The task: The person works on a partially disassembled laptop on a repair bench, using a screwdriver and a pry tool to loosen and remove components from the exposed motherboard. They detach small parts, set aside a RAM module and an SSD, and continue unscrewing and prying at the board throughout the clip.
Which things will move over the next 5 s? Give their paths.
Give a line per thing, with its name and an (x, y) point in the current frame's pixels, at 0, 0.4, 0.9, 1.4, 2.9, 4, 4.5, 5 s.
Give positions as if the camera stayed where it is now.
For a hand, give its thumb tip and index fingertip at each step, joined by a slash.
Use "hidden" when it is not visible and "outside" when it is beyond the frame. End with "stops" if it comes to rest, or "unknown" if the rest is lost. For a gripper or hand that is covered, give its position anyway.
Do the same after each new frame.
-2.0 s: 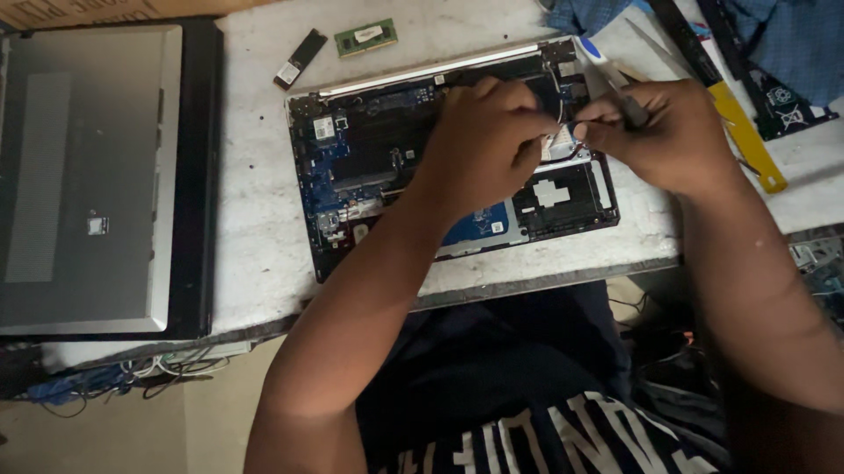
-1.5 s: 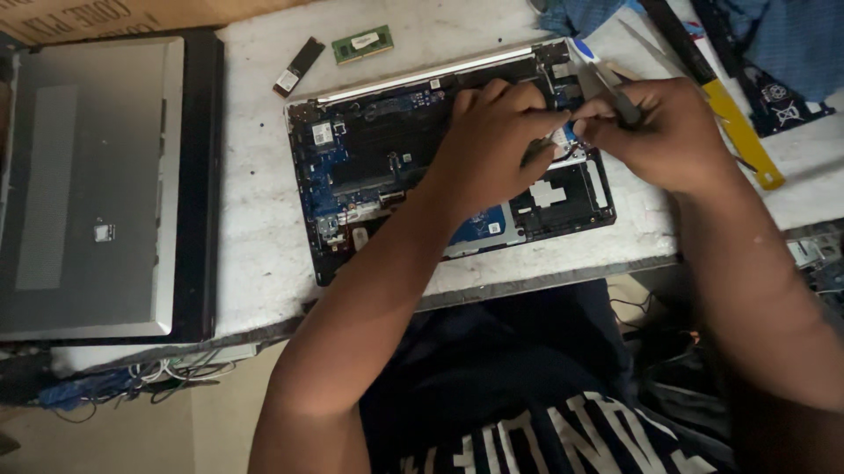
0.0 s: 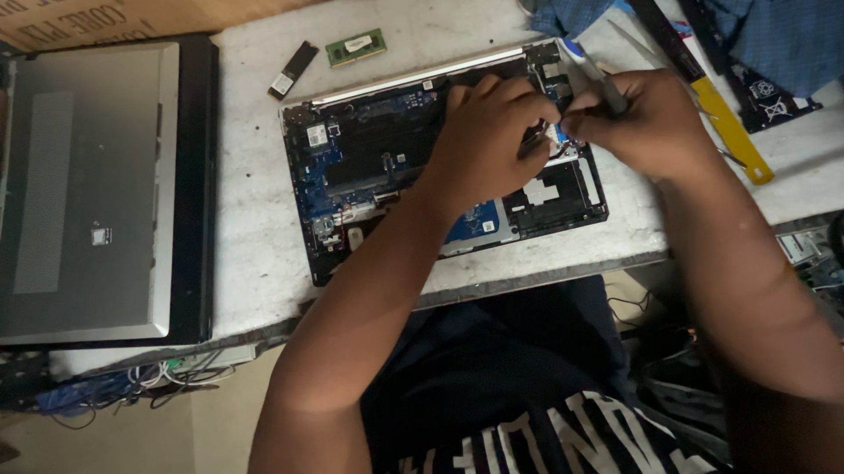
dark-handled precision screwdriver: (605, 83) (611, 77) (611, 75) (606, 76) (607, 76) (592, 82) stops
left hand: (543, 149)/(552, 122) (541, 152)/(551, 128) (546, 147)/(546, 139) (541, 152)/(541, 144) (539, 155)/(553, 139) (529, 151)/(546, 141) (538, 135)/(548, 123) (537, 153)/(541, 131)

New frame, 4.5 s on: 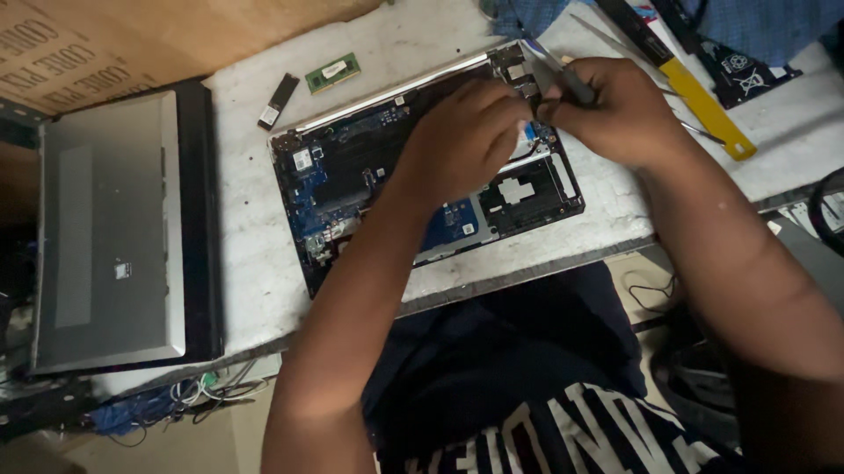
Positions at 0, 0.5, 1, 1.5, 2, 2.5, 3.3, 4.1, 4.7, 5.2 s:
dark-handled precision screwdriver: (566, 76) (562, 77) (568, 74) (587, 57) (575, 63) (566, 73) stops
left hand: (515, 134)/(523, 121) (517, 151)/(518, 130) (520, 143)/(518, 138) (520, 150)/(523, 136) (519, 149)/(523, 143) (519, 139)/(519, 131) (519, 156)/(521, 147) (517, 156)/(524, 139) (518, 156)/(525, 137) (515, 151)/(517, 138)

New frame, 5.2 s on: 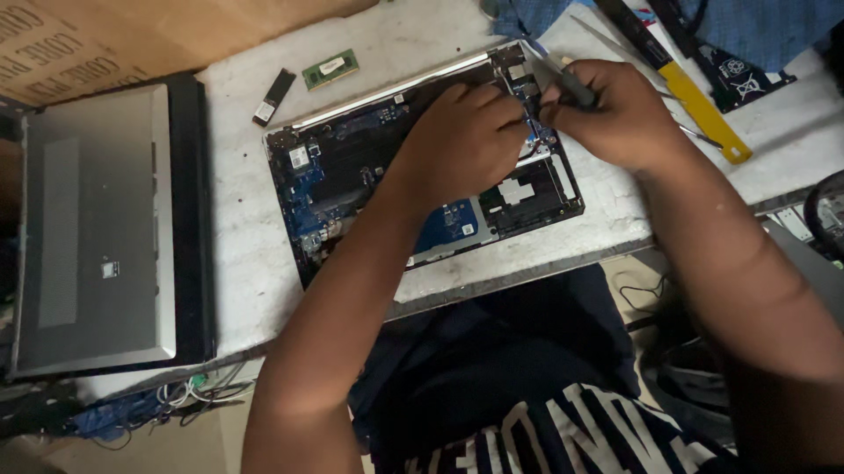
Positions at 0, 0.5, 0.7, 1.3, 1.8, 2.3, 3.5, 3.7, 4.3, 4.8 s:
dark-handled precision screwdriver: (564, 79) (566, 80) (569, 79) (570, 76) (567, 78) (559, 84) (547, 94) (548, 93) (549, 88) (558, 84)
left hand: (514, 151)/(516, 139) (510, 143)/(525, 123) (511, 145)/(529, 125) (524, 144)/(534, 121) (523, 145)/(532, 124) (523, 141)/(526, 114) (514, 134)/(528, 124) (519, 124)/(534, 109) (522, 123)/(535, 111) (535, 131)/(529, 101)
right hand: (547, 117)/(550, 111) (549, 117)/(553, 110) (551, 118)/(554, 109) (552, 115)/(553, 105) (549, 122)/(548, 108) (533, 141)/(547, 114) stops

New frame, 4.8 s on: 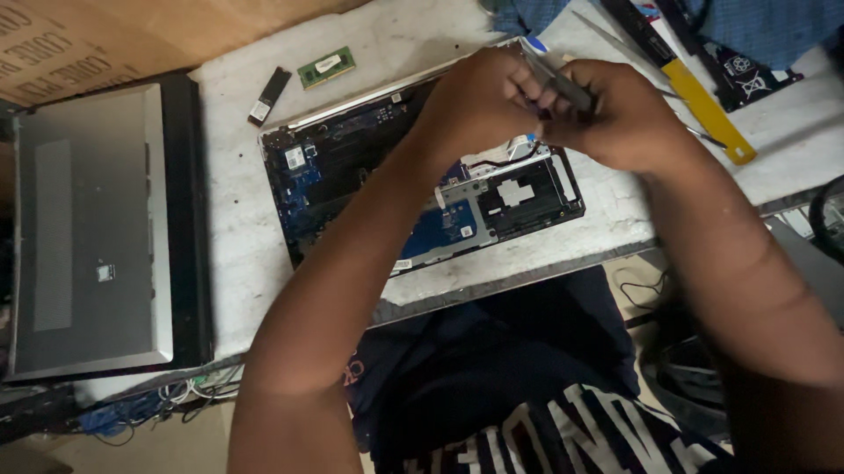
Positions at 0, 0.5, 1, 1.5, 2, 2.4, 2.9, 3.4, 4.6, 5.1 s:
left hand: (535, 130)/(530, 99) (526, 126)/(520, 93) (531, 115)/(530, 88) (525, 101)/(524, 82) (533, 124)/(540, 102) (514, 144)/(541, 98) (517, 142)/(530, 93) (520, 149)/(519, 141) (511, 153)/(527, 133) (508, 156)/(527, 134)

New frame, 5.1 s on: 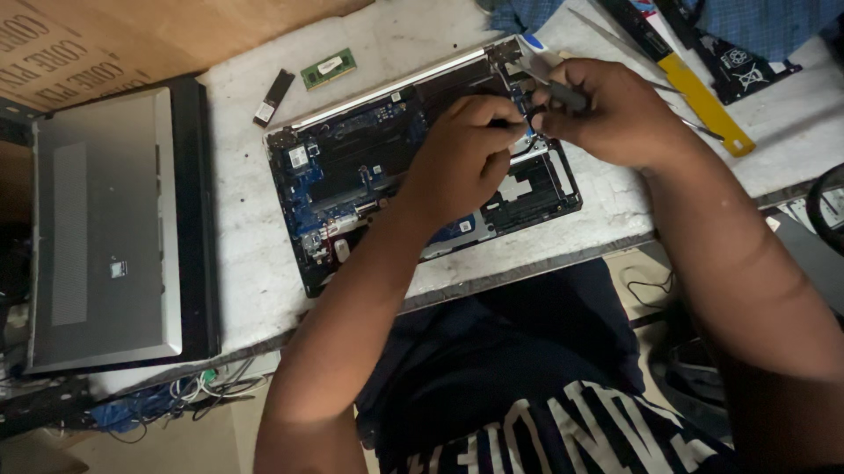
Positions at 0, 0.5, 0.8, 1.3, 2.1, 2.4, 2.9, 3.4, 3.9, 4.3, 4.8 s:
dark-handled precision screwdriver: (554, 88) (557, 86) (555, 86) (558, 81) (554, 76) (586, 51) (573, 64) (579, 38) hidden hidden hidden
left hand: (507, 152)/(526, 130) (506, 162)/(523, 144) (506, 160)/(523, 144) (507, 141)/(516, 128) (507, 140)/(514, 129) (507, 141)/(516, 127) (510, 136)/(516, 115) (365, 112)/(367, 99) (367, 108)/(364, 98) (374, 109)/(372, 101) (373, 112)/(371, 101)
right hand: (537, 127)/(542, 107) (539, 124)/(543, 107) (539, 125)/(543, 107) (538, 123)/(545, 103) (541, 125)/(550, 101) (560, 94)/(556, 82) (551, 107)/(558, 95) (574, 72)/(581, 80) (678, 164)/(697, 157) (658, 196)/(670, 192) (677, 129)/(680, 140)

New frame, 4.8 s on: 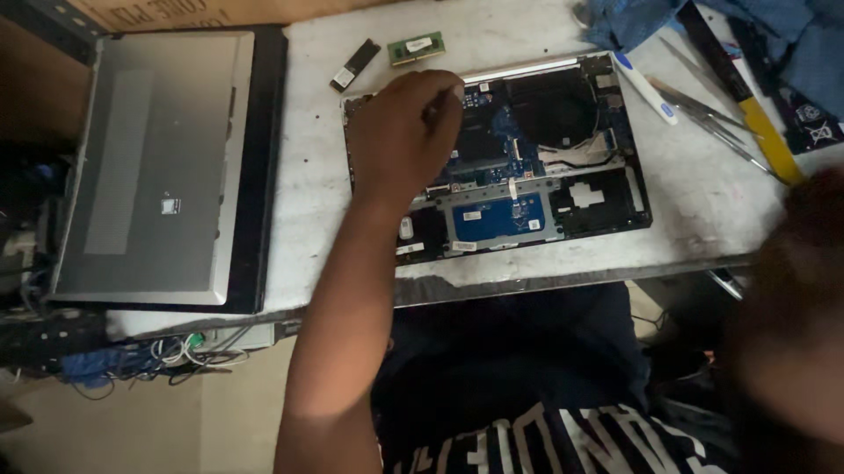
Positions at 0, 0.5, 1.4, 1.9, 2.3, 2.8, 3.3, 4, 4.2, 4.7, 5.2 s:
dark-handled precision screwdriver: hidden (772, 42) (721, 31) (696, 35) (667, 40) (637, 60) (678, 58) (720, 26) (714, 28) (670, 43) (643, 54)
left hand: (455, 98)/(455, 87) (363, 59)/(369, 51) (298, 155)/(294, 152) (309, 149)/(300, 149) (334, 155)/(327, 140) (487, 96)/(492, 77) (484, 123)/(488, 110) (483, 135)/(486, 121) (482, 135)/(485, 117) (386, 67)/(383, 47) (378, 49)/(389, 43)
right hand: (751, 170)/(748, 182) (743, 41)/(753, 36) (701, 52)/(714, 44) (681, 64)/(688, 60) (659, 70)/(671, 65) (633, 86)/(639, 75) (667, 81)/(690, 66) (711, 51)/(740, 42) (707, 55)/(734, 40) (669, 73)/(693, 54) (648, 82)/(666, 65)

